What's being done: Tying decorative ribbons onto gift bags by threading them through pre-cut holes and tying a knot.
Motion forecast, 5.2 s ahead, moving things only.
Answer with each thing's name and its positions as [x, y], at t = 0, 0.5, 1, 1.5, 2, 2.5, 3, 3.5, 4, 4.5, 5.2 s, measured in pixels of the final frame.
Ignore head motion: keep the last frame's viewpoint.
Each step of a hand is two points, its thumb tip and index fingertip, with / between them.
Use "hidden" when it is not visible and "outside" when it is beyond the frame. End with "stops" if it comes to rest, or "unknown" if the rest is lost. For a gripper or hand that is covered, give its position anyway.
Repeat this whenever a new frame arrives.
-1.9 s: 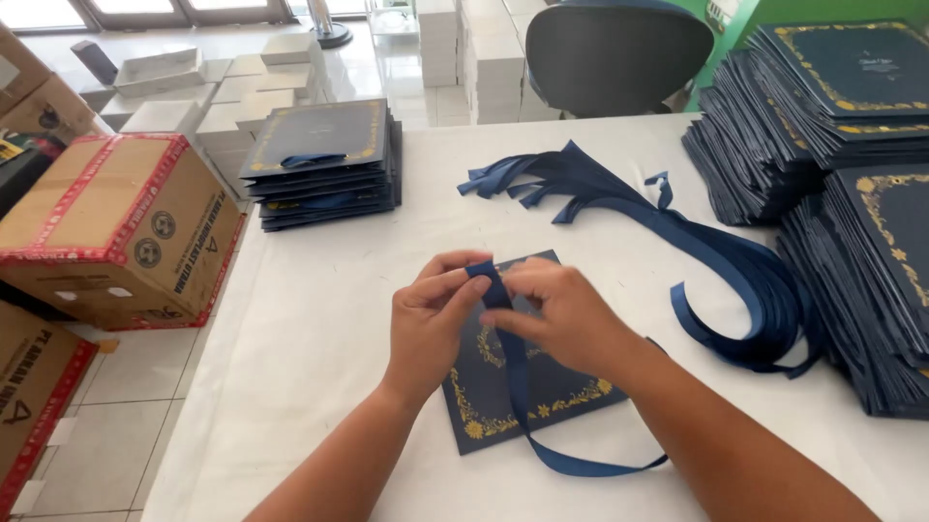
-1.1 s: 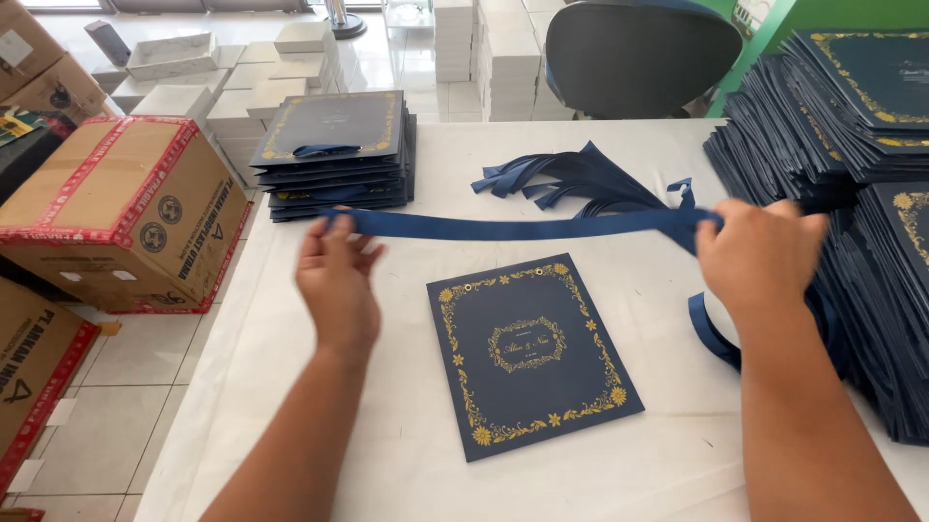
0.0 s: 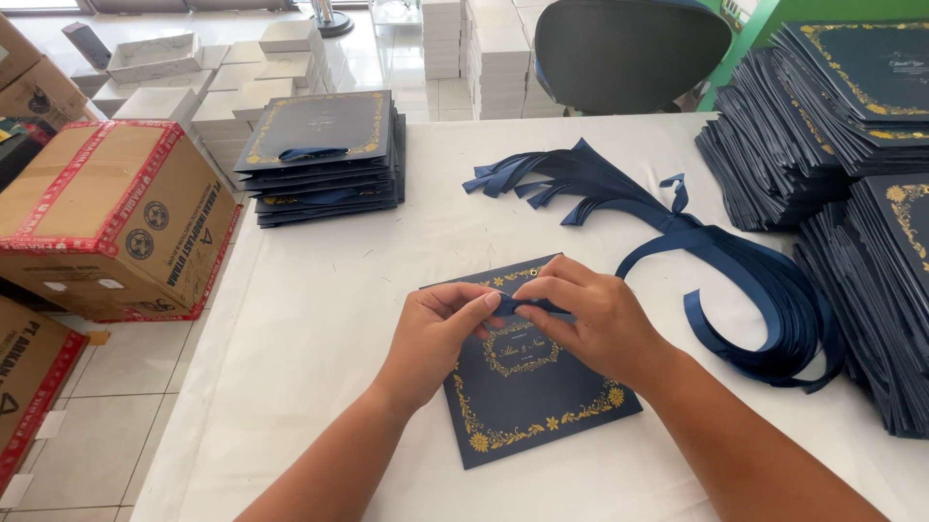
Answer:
single navy satin ribbon: [621, 271] [621, 271] [617, 302] [622, 306] [637, 321] [637, 326] [625, 319] [645, 327] [647, 329] [635, 328] [652, 330]
left hand: [501, 295]/[508, 294] [495, 309]/[502, 299] [501, 318]/[503, 307] [480, 289]/[492, 274] [503, 308]/[503, 298] [504, 313]/[504, 303] [504, 312]/[502, 303] [498, 314]/[501, 308] [497, 323]/[499, 316] [496, 319]/[501, 312] [502, 310]/[504, 306]
right hand: [522, 305]/[518, 294] [512, 309]/[507, 297] [511, 317]/[510, 315] [514, 305]/[513, 310] [512, 306]/[511, 306] [512, 314]/[511, 313] [513, 312]/[508, 302] [511, 313]/[504, 311] [514, 313]/[503, 312] [513, 308]/[507, 314] [510, 304]/[509, 302]

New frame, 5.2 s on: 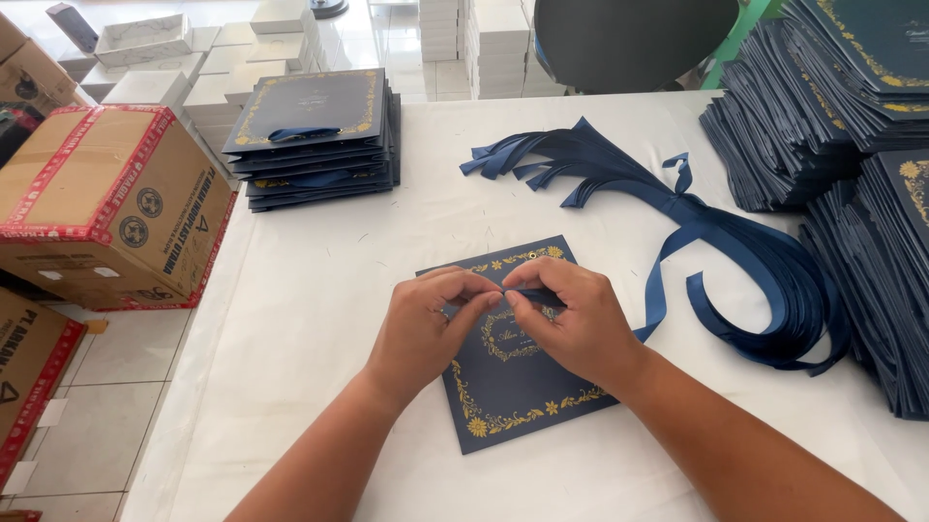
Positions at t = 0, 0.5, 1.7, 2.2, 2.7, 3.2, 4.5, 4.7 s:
navy gift bag with gold floral border: [523, 341] [523, 341] [534, 398] [540, 411] [543, 411] [541, 410] [531, 405] [528, 403]
single navy satin ribbon: [653, 313] [639, 310] [674, 324] [675, 323] [676, 324] [678, 324] [605, 351] [604, 350]
left hand: [498, 294]/[501, 290] [500, 287]/[504, 288] [471, 306]/[494, 309] [496, 321]/[490, 308] [497, 326]/[493, 306] [497, 326]/[491, 306] [439, 297]/[457, 292] [404, 288]/[421, 282]
right hand: [506, 288]/[505, 286] [508, 285]/[507, 283] [509, 300]/[513, 300] [506, 311]/[509, 311] [504, 313]/[507, 312] [501, 314]/[500, 316] [534, 278]/[515, 267] [539, 273]/[520, 261]

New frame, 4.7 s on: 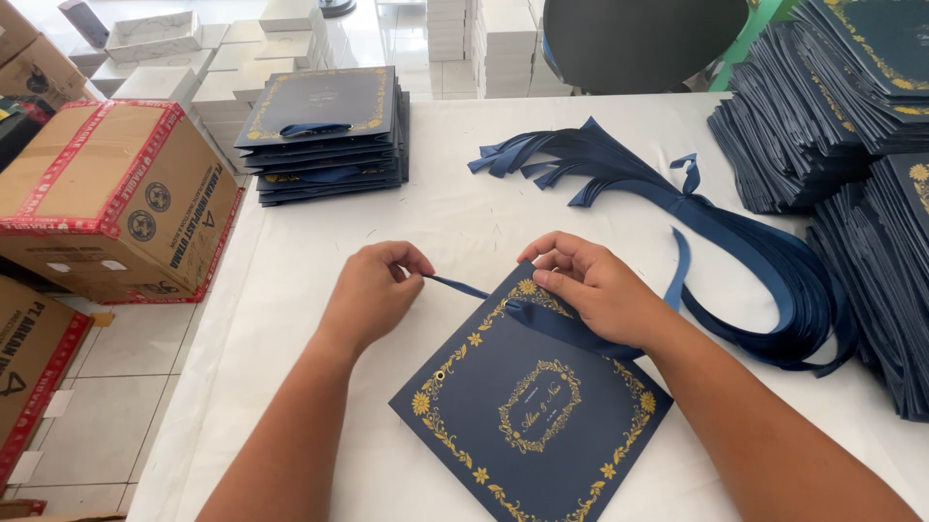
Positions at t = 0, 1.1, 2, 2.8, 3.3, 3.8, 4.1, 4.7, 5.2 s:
navy gift bag with gold floral border: [534, 399] [535, 389] [545, 399] [585, 396] stops
single navy satin ribbon: [610, 348] [663, 309] [471, 298] [574, 342] [525, 329] [499, 308] [515, 301] [588, 396] [590, 399]
left hand: [412, 284]/[428, 278] [481, 318]/[491, 300] [455, 301]/[459, 285] [519, 335]/[540, 282] [509, 313]/[517, 264] [516, 309]/[510, 256] [495, 294]/[493, 280] [506, 313]/[507, 296] [507, 300]/[502, 273]
right hand: [546, 271]/[527, 259] [534, 320]/[509, 291] [524, 327]/[523, 312] [575, 269]/[521, 267] [541, 354]/[543, 332] [538, 313]/[509, 305] [530, 313]/[523, 316] [515, 325]/[525, 329] [510, 319]/[507, 304]

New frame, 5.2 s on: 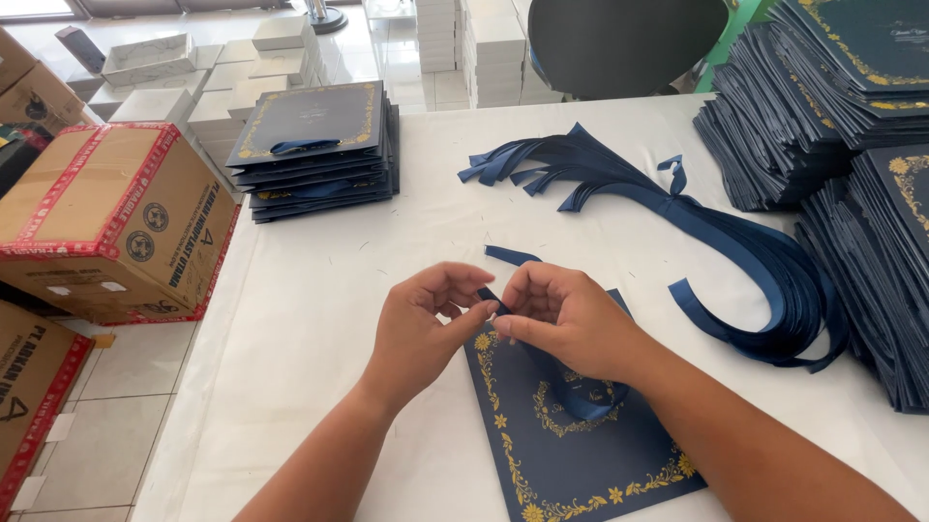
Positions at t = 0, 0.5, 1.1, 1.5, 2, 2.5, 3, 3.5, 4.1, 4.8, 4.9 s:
single navy satin ribbon: [581, 403] [590, 386] [585, 397] [583, 397] [587, 394] [528, 314] [557, 380] [560, 387] [561, 389] [518, 326] [518, 330]
left hand: [495, 307]/[489, 280] [494, 302]/[492, 294] [500, 303]/[498, 295] [494, 309]/[494, 302] [488, 311]/[497, 304] [486, 318]/[494, 306] [496, 308]/[494, 283] [495, 296]/[492, 293] [505, 296]/[504, 295] [492, 348]/[488, 343] [488, 349]/[486, 344]
right hand: [499, 326]/[497, 311] [503, 311]/[502, 313] [506, 305]/[503, 307] [505, 311]/[500, 309] [506, 309]/[501, 309] [498, 314]/[492, 305] [512, 290]/[512, 293] [500, 306]/[497, 295] [512, 293]/[516, 296] [507, 334]/[512, 337] [505, 343]/[510, 344]

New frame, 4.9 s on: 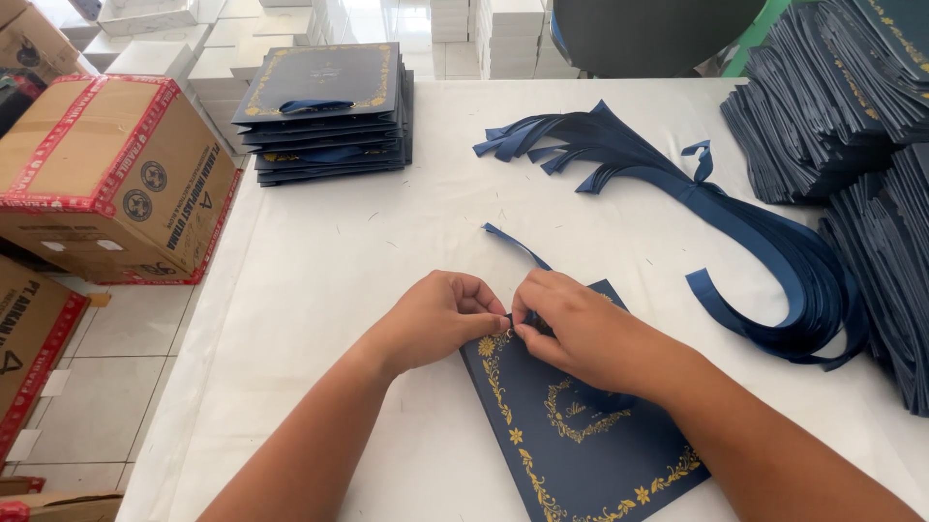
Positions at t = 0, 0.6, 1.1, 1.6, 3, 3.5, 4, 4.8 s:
single navy satin ribbon: [534, 313] [531, 255] [534, 256] [535, 255] [570, 382] [546, 368] [523, 344] [471, 313]
left hand: [502, 331]/[499, 327] [502, 329]/[499, 326] [500, 317]/[499, 321] [480, 350]/[500, 337] [490, 338]/[514, 327] [451, 284]/[461, 274] [426, 246]/[437, 222] [479, 366]/[486, 331]
right hand: [520, 326]/[525, 327] [515, 324]/[518, 322] [514, 329]/[516, 324] [512, 342]/[516, 341] [535, 294]/[530, 308] [528, 308]/[527, 320] [526, 288]/[511, 291] [512, 336]/[508, 333]

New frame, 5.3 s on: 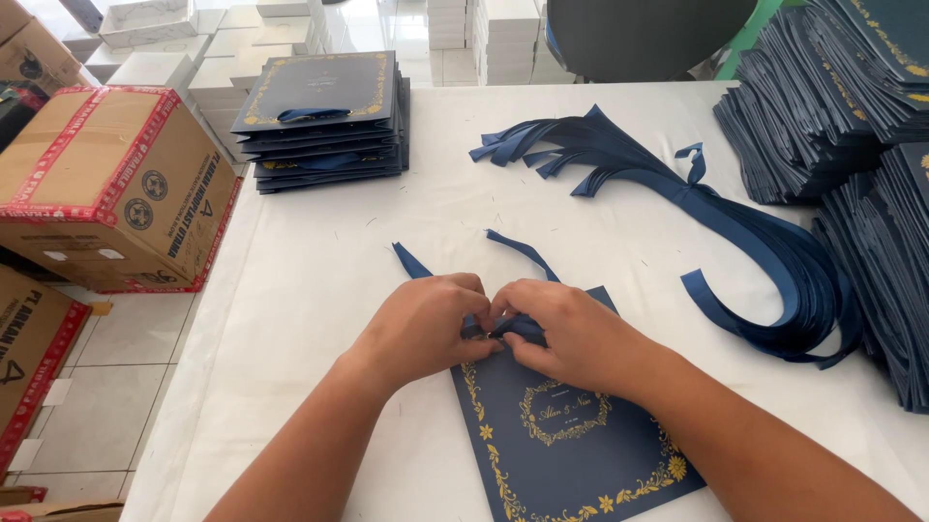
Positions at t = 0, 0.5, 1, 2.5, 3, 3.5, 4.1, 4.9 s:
navy gift bag with gold floral border: [566, 409] [574, 409] [574, 412] [566, 417] [535, 431] [534, 434] [537, 426] [543, 409]
single navy satin ribbon: [517, 328] [529, 320] [510, 342] [531, 332] [521, 343] [522, 347] [522, 337] [534, 274]
left hand: [486, 350]/[487, 332] [501, 340]/[500, 331] [466, 312]/[492, 297] [465, 301]/[449, 320] [467, 294]/[449, 311] [475, 299]/[453, 309] [499, 224]/[498, 226] [533, 237]/[539, 238]
right hand: [504, 334]/[496, 317] [515, 336]/[506, 311] [507, 334]/[512, 322] [560, 279]/[564, 287] [560, 275]/[567, 292] [557, 270]/[564, 284] [544, 239]/[550, 237] [539, 247]/[544, 247]

